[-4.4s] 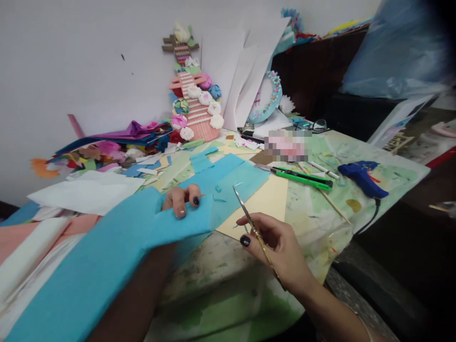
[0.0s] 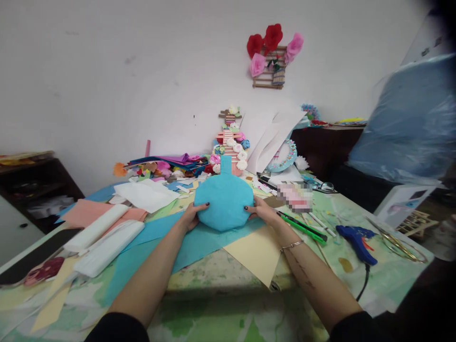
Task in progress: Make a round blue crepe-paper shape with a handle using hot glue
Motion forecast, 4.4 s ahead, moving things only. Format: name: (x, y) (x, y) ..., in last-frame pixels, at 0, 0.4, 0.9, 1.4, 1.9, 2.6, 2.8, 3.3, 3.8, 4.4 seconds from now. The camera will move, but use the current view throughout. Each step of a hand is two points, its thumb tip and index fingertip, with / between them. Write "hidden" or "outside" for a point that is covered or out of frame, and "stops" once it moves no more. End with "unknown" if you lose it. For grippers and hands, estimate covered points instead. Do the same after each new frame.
left hand: (210, 204)/(210, 198) (191, 195)/(192, 197) (189, 195)/(191, 197) (192, 196)/(192, 197) (191, 195)/(191, 197) (193, 196)/(194, 198) (191, 196)/(192, 198) (191, 196)/(193, 199) (192, 196)/(193, 197) (195, 197)/(197, 199)

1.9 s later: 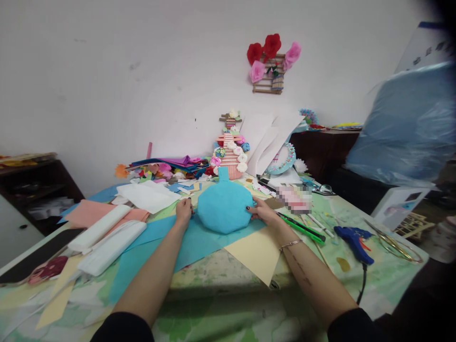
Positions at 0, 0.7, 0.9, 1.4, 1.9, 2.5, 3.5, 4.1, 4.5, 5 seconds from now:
round blue paper shape with handle: (224, 205) (224, 204) (224, 205) (224, 205) (225, 205) (224, 205) (224, 204) (226, 194) (240, 178) (249, 175)
left hand: (192, 197)/(193, 198) (194, 198)/(195, 199) (193, 198)/(193, 200) (193, 197)/(194, 200) (193, 198)/(194, 199) (197, 198)/(198, 200) (197, 197)/(198, 199) (212, 206)/(208, 200) (205, 196)/(209, 194) (242, 239)/(247, 221)
right hand: (246, 204)/(244, 202) (246, 203)/(244, 202) (246, 203)/(244, 202) (246, 204)/(244, 202) (246, 204)/(244, 203) (246, 204)/(244, 202) (246, 203)/(244, 201) (247, 205)/(250, 190) (254, 197)/(262, 184) (259, 194)/(267, 185)

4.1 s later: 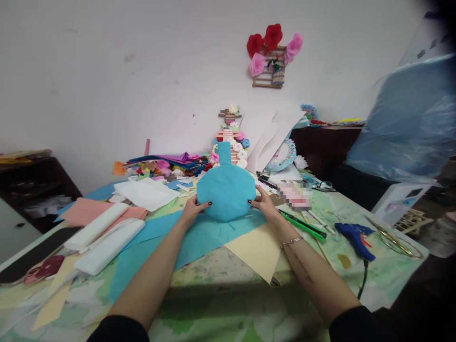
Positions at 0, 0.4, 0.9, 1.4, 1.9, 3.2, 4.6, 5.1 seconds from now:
round blue paper shape with handle: (226, 191) (240, 174) (249, 172) (261, 170) (264, 168) (267, 163) (235, 173) (235, 173)
long blue crepe paper sheet: (194, 239) (194, 239) (194, 239) (194, 239) (194, 239) (203, 187) (188, 118) (201, 124)
left hand: (212, 203)/(208, 197) (205, 194)/(209, 191) (243, 236)/(247, 218) (226, 216)/(229, 217) (195, 205)/(198, 203) (196, 191)/(198, 188) (177, 152)/(195, 154) (153, 167)/(151, 170)
right hand: (247, 202)/(250, 186) (255, 194)/(262, 180) (259, 191)/(267, 182) (266, 189)/(276, 183) (268, 188)/(276, 186) (273, 184)/(282, 182) (239, 170)/(244, 154) (269, 151)/(271, 152)

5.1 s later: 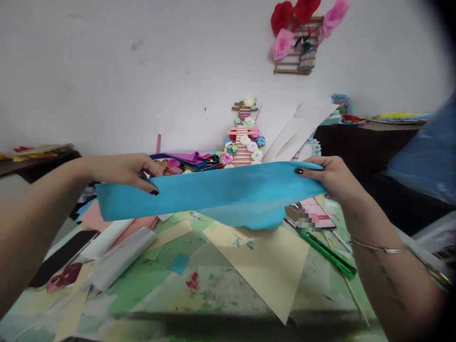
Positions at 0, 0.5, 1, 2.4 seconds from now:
long blue crepe paper sheet: (214, 193) (221, 202) (229, 209) (231, 200)
left hand: (158, 191)/(157, 191) (173, 182)/(170, 182) (184, 214)/(189, 215) (187, 193)/(191, 184)
right hand: (297, 173)/(298, 171) (293, 179)/(293, 177) (296, 218)/(284, 216) (283, 220)/(275, 214)

